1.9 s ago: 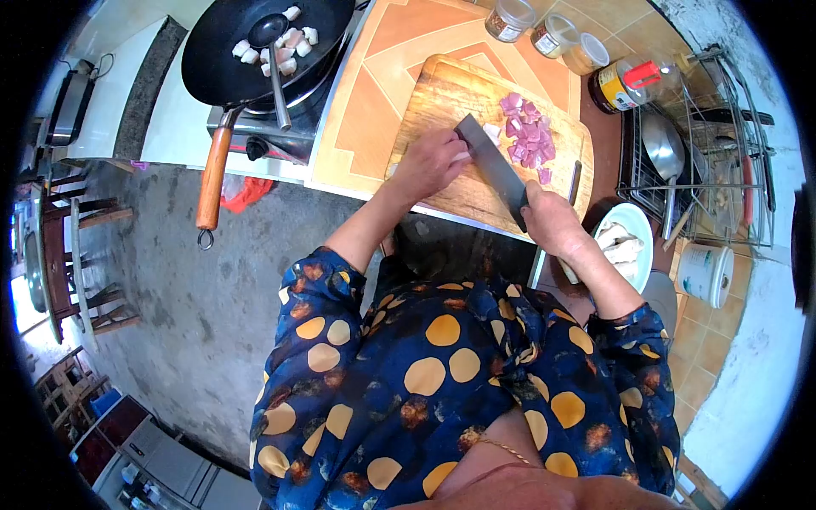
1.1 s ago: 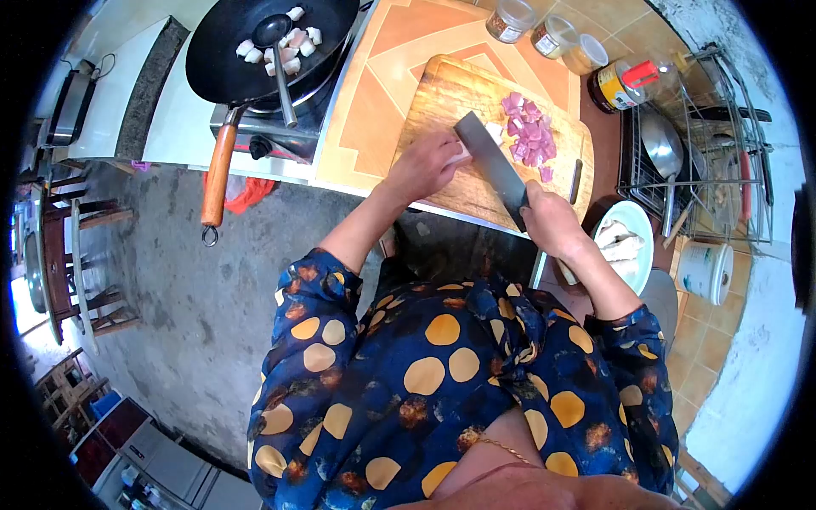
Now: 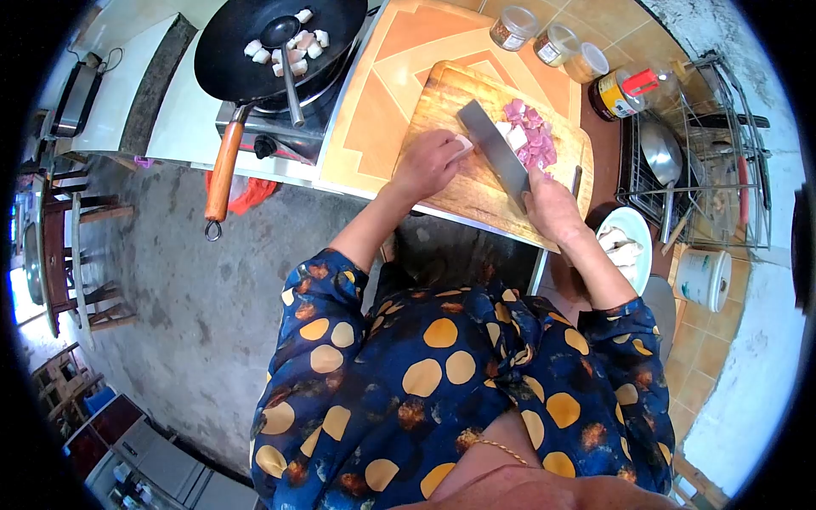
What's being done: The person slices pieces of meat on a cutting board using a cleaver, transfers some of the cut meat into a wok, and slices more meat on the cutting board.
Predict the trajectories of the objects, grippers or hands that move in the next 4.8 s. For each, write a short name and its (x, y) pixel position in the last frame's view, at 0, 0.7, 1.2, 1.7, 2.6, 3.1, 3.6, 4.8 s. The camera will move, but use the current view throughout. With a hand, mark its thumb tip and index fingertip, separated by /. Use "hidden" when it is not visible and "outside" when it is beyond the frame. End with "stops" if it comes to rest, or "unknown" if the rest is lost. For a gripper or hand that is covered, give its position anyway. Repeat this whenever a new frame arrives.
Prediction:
steel cleaver with wooden handle: (496, 152) (479, 162) (486, 162) (477, 168) (471, 170) stops
strip of fatty pork: (459, 148) (454, 152) (446, 160) (445, 161) (437, 167) (430, 170) stops
left hand: (457, 161)/(460, 150) (456, 162)/(460, 149) (450, 165)/(453, 151) (448, 167)/(452, 153) (442, 172)/(445, 158) (433, 177)/(436, 160) (432, 178)/(432, 160) (429, 183)/(426, 173)
right hand: (530, 197)/(534, 185) (509, 197)/(508, 182) (525, 202)/(528, 192) (512, 205)/(510, 195) (509, 209)/(507, 195) (510, 216)/(517, 203) (507, 216)/(505, 204) (508, 220)/(517, 206)

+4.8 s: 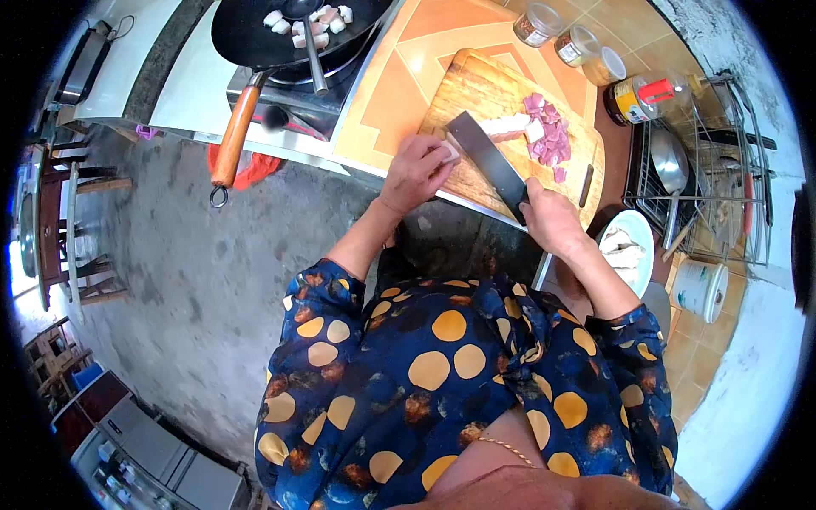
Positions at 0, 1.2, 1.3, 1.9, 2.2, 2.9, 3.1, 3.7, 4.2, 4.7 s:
steel cleaver with wooden handle: (491, 162) (471, 164) (489, 165) (509, 196) (476, 188) (309, 31) (416, 27) (573, 252) (519, 208) (481, 165)
handful of pork fat chunks: (493, 129) (493, 129) (493, 129) (506, 129) (501, 124) (283, 41) (302, 43) stops
small handful of pork fat chunks: (525, 126) (525, 126) (525, 126) (525, 126) (525, 126) (525, 126) (528, 124) (537, 119) (512, 124) (497, 121)
left hand: (449, 165)/(447, 155) (445, 157)/(444, 144) (459, 152)/(458, 129) (493, 149)/(502, 123) (502, 139)/(510, 121) (278, 11)/(276, 12) outside (544, 149)/(563, 127) (521, 130)/(528, 114) (493, 125)/(499, 113)
right hand: (525, 209)/(535, 196) (505, 203)/(508, 190) (518, 206)/(519, 189) (502, 231)/(503, 219) (471, 209)/(473, 199) (320, 57)/(323, 54) (431, 69)/(429, 55) (556, 285)/(559, 275) (509, 243)/(509, 233) (468, 192)/(471, 184)

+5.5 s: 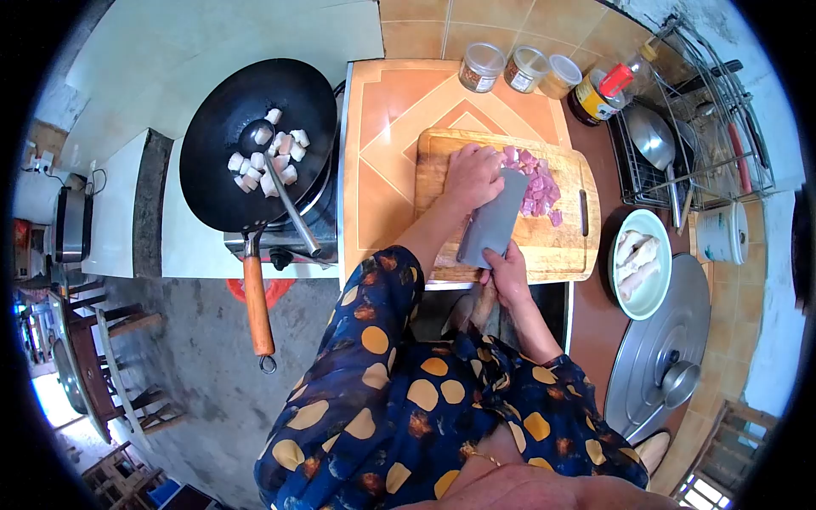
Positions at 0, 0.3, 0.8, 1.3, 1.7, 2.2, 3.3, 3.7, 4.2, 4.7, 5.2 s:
steel cleaver with wooden handle: (493, 221) (490, 231) (360, 163) (659, 331) (667, 369) (673, 323) (530, 222) (518, 212) (529, 220) (511, 219) (523, 230)
long strip of pork belly: hidden hidden hidden (655, 265) (643, 250) (628, 243) (499, 220) (498, 220) (491, 224) (485, 226) (482, 230)
small handful of pork fat chunks: (500, 168) (505, 175) (288, 143) hidden hidden hidden hidden hidden hidden hidden hidden
left hand: (499, 179)/(502, 155) (509, 191)/(509, 175) (293, 136)/(289, 132) (623, 256)/(626, 245) (636, 267)/(634, 252) (602, 247)/(600, 241) (498, 225)/(500, 205) (496, 223)/(497, 205) (489, 227)/(486, 208) (489, 227)/(488, 208) (485, 234)/(483, 213)
right hand: (485, 248)/(487, 241) (483, 249)/(485, 239) (374, 207)/(373, 195) (646, 361)/(648, 345) (654, 391)/(655, 385) (663, 353)/(664, 339) (559, 255)/(559, 247) (549, 248)/(546, 237) (553, 253)/(556, 241) (540, 253)/(541, 241) (552, 263)/(553, 250)

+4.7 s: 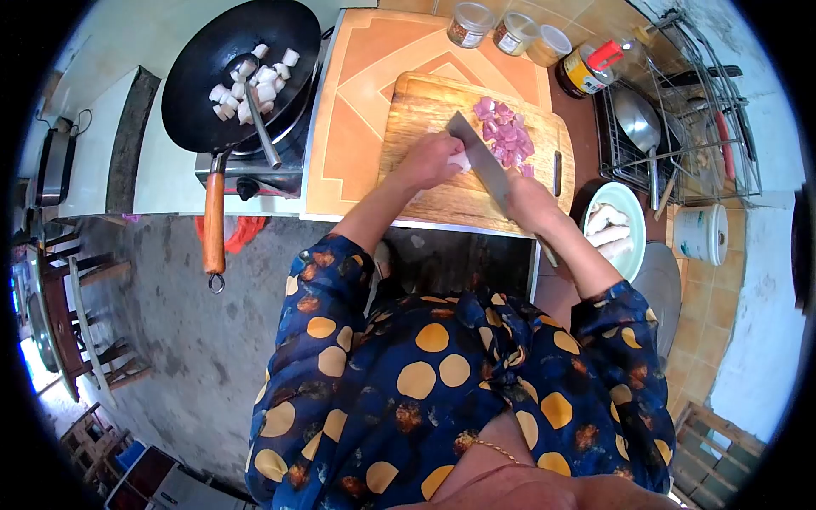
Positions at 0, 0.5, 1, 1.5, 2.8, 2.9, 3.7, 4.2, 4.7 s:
steel cleaver with wooden handle: (481, 159) (492, 172) (475, 163) (479, 167) (462, 153) (465, 148) (420, 121) (448, 130) (424, 139)
long strip of pork belly: (453, 162) (449, 165) (442, 165) (439, 168) (434, 162) (429, 160) (423, 164) (419, 163) (415, 167)
left hand: (458, 166)/(459, 149) (453, 173)/(453, 152) (451, 172)/(451, 154) (445, 176)/(446, 154) (444, 168)/(441, 150) (437, 162)/(433, 144) (435, 164)/(434, 148) (427, 170)/(423, 149) (425, 168)/(424, 152)
right hand: (507, 197)/(510, 186) (520, 209)/(522, 197) (504, 199)/(505, 187) (505, 199)/(508, 187) (488, 188)/(493, 174) (493, 181)/(497, 169) (454, 162)/(457, 150) (483, 166)/(489, 152) (460, 171)/(464, 158)

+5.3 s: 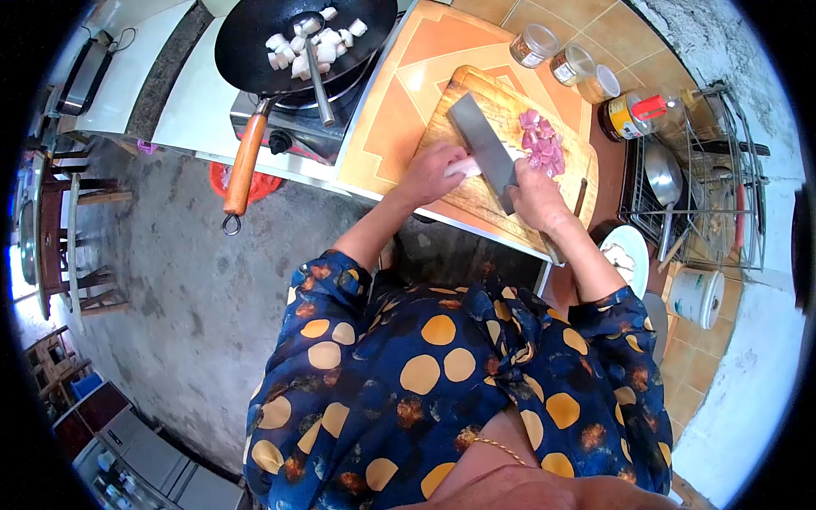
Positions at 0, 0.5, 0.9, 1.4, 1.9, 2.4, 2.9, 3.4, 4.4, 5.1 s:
steel cleaver with wooden handle: (485, 148) (460, 137) (486, 131) (486, 140) (482, 141) (488, 153) (461, 121) (481, 139) (471, 141) (480, 156)
long strip of pork belly: (459, 168) (459, 172) (474, 149) (465, 155) (456, 157) (462, 161) (461, 165) stops
left hand: (462, 175)/(463, 157) (462, 177)/(463, 163) (477, 154)/(475, 139) (470, 160)/(468, 143) (453, 162)/(451, 148) (467, 165)/(463, 151) (466, 167)/(466, 156) (457, 173)/(452, 156) stops
right hand: (513, 188)/(521, 176) (490, 179)/(495, 170) (502, 163)/(513, 153) (513, 177)/(521, 166) (503, 173)/(509, 166) (522, 192)/(528, 180) (491, 157)/(494, 149) (516, 178)/(524, 168) (495, 173)/(500, 165) (512, 190)/(519, 179)

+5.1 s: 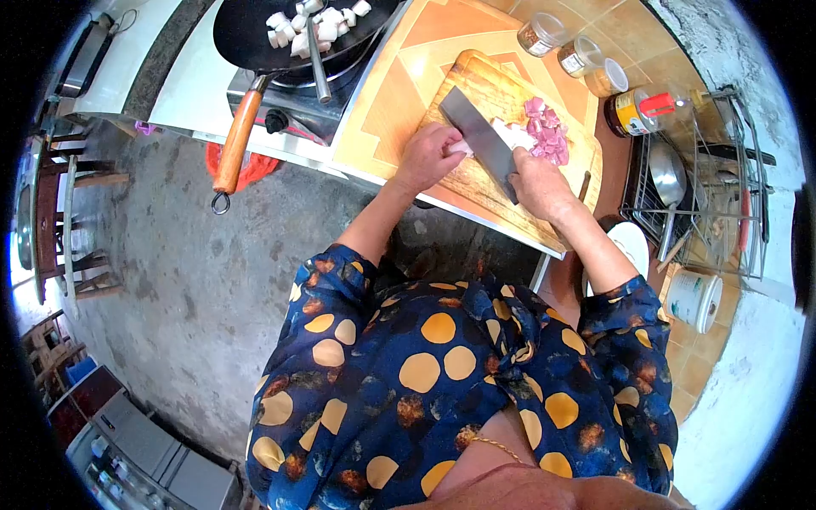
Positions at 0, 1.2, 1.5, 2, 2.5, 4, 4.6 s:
steel cleaver with wooden handle: (482, 140) (475, 144) (460, 132) (477, 132) (565, 215) (473, 111) (554, 102)
pile of pork belly chunks: (514, 136) (514, 136) (514, 136) (514, 136) (529, 152) (481, 27) (327, 6)
left hand: (462, 153)/(458, 139) (458, 154)/(452, 142) (458, 154)/(452, 144) (456, 159)/(455, 145) (519, 180)/(543, 138) (505, 51)/(501, 24) (460, 11)/outside
right hand: (514, 177)/(523, 166) (511, 181)/(518, 168) (498, 167)/(501, 154) (496, 167)/(504, 154) (557, 246)/(560, 238) (470, 128)/(472, 113) (558, 136)/(555, 130)

